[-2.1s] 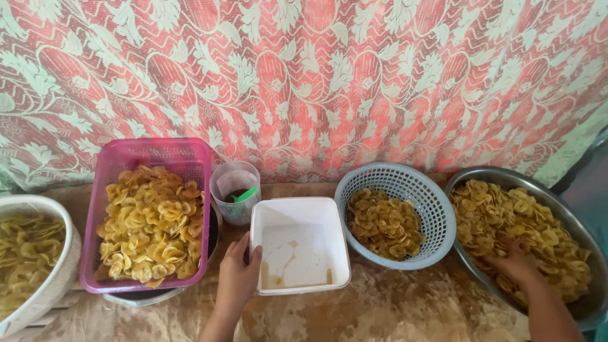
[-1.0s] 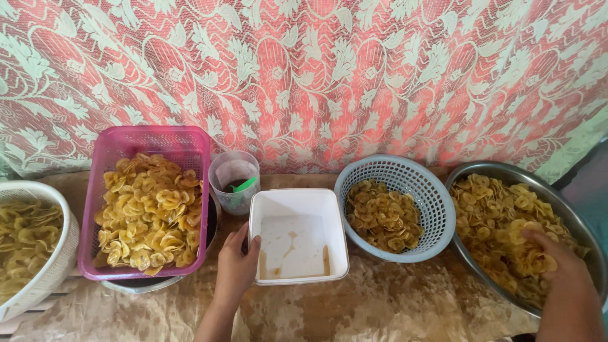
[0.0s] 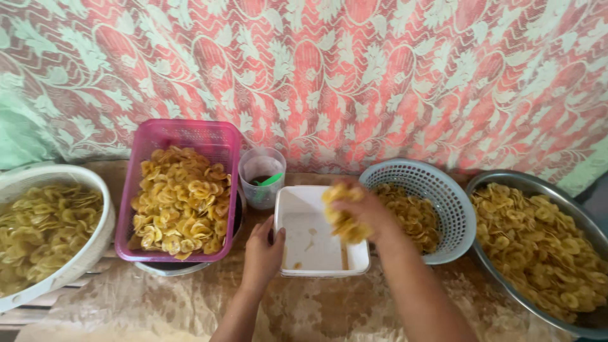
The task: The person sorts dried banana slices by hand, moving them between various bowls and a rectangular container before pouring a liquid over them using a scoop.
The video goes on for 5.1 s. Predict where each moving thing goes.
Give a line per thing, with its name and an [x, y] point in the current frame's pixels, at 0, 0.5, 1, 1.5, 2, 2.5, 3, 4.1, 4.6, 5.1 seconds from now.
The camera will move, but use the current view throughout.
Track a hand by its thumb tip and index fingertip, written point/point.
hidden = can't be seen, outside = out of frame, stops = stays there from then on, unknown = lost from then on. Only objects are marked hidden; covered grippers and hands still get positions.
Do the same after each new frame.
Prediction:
handful of dried banana slices: [345, 213] [315, 241] [315, 241] [315, 241] [315, 241] [315, 241] hidden hidden hidden hidden
handful of dried banana slices: hidden hidden hidden [522, 270] [546, 278] [566, 231] [315, 223] hidden hidden hidden
right hand: [337, 204]/[338, 188] [421, 205]/[420, 197] [503, 281]/[539, 265] [497, 278]/[531, 260] [544, 260]/[559, 267] [583, 213]/[569, 207] [311, 229]/[317, 204] [370, 199]/[372, 197] [460, 197]/[471, 192] [481, 262]/[503, 236]

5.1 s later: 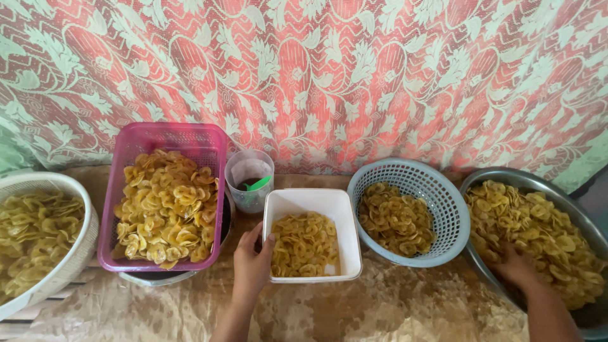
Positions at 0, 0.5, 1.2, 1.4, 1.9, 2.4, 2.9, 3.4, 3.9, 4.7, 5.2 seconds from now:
green plastic scoop: [257, 183] [257, 183] [257, 183] [257, 183] [257, 183] [260, 182] [255, 191] [261, 178] [283, 166] [305, 182] [285, 178]
handful of dried banana slices: [494, 251] [532, 261] [345, 217] [302, 244] hidden hidden hidden hidden hidden hidden hidden
left hand: [272, 236]/[265, 223] [273, 235]/[264, 221] [269, 234]/[262, 222] [235, 211]/[223, 195] [231, 163]/[232, 161] [237, 167]/[236, 158] [245, 172]/[238, 166] [228, 170]/[228, 169] [224, 166]/[224, 170] [222, 164]/[223, 161] [224, 165]/[223, 161]
right hand: [477, 261]/[498, 234] [520, 247]/[540, 239] [333, 215]/[333, 203] [297, 224]/[302, 213] [263, 176]/[269, 163] [278, 172]/[279, 167] [264, 187]/[262, 184] [289, 174]/[288, 174] [321, 169]/[317, 170] [340, 181]/[338, 171] [248, 173]/[248, 172]

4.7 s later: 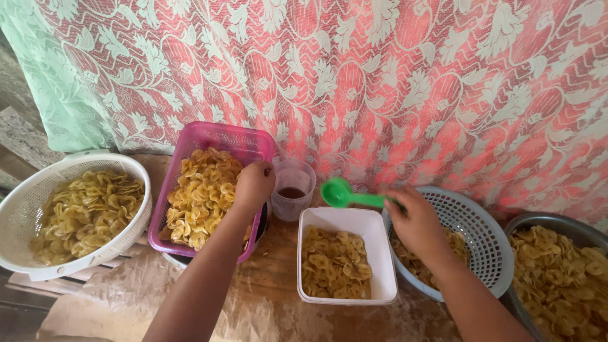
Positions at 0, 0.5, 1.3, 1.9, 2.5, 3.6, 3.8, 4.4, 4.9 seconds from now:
green plastic scoop: [351, 197] [329, 190] [305, 184] [353, 241] [291, 188] [331, 190] [344, 226] [316, 178] [295, 196]
left hand: [271, 170]/[271, 167] [272, 171]/[271, 167] [271, 171]/[270, 170] [272, 175]/[270, 173] [272, 170]/[270, 168] [266, 178]/[265, 174] [264, 183]/[263, 176] [312, 252]/[301, 230] [308, 245]/[303, 229]
right hand: [385, 201]/[384, 190] [291, 181]/[291, 180] [338, 181]/[335, 184] [383, 249]/[380, 241] [307, 179]/[303, 176] [369, 190]/[364, 191] [373, 225]/[374, 218] [342, 181]/[343, 173] [380, 273]/[395, 254]

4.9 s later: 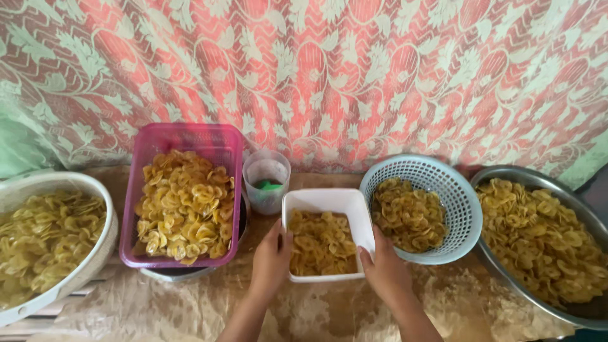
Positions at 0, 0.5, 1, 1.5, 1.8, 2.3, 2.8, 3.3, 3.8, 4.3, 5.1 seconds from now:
left hand: [289, 234]/[282, 219] [280, 230]/[275, 209] [278, 242]/[275, 230] [287, 257]/[281, 233] [286, 254]/[278, 225] [282, 250]/[276, 223] [280, 250]/[275, 226] [281, 259]/[277, 236] [277, 258]/[275, 242] [279, 257]/[277, 238] [282, 254]/[275, 228]
right hand: [362, 249]/[374, 229] [374, 244]/[383, 217] [369, 260]/[375, 236] [374, 266]/[381, 241] [372, 254]/[379, 230] [371, 251]/[379, 227] [371, 257]/[378, 234] [373, 270]/[379, 246] [371, 272]/[377, 247] [370, 268]/[375, 244] [373, 258]/[382, 235]

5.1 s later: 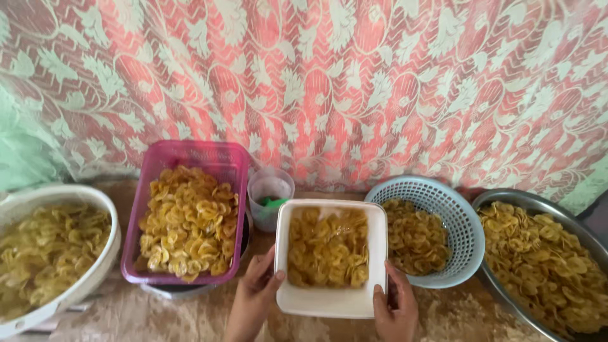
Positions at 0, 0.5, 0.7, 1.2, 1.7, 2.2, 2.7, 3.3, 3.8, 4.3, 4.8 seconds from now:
right hand: [376, 279]/[384, 256] [375, 285]/[380, 262] [374, 280]/[381, 257] [373, 277]/[377, 254] [377, 280]/[385, 258] [381, 264]/[388, 243] [373, 279]/[380, 256] [372, 280]/[381, 254] [383, 277]/[389, 242] [376, 282]/[380, 249] [375, 274]/[379, 244]

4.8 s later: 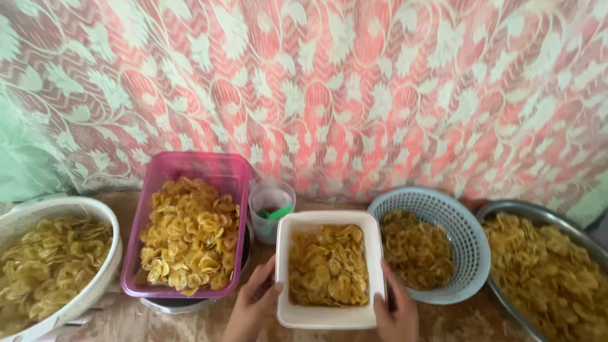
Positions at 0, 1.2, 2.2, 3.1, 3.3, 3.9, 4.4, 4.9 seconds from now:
white square plastic container: [331, 269] [329, 269] [331, 254] [330, 267] stops
left hand: [281, 285]/[279, 259] [282, 278]/[282, 258] [286, 263]/[285, 243] [283, 279]/[281, 254] [283, 286]/[282, 262] [283, 280]/[282, 259] [285, 280]/[284, 257] [281, 282]/[279, 257]
right hand: [378, 286]/[381, 256] [375, 288]/[379, 260] [373, 282]/[380, 255] [376, 285]/[381, 259] [375, 288]/[378, 261] [376, 301]/[379, 273] [376, 288]/[381, 262] [375, 289]/[380, 262]

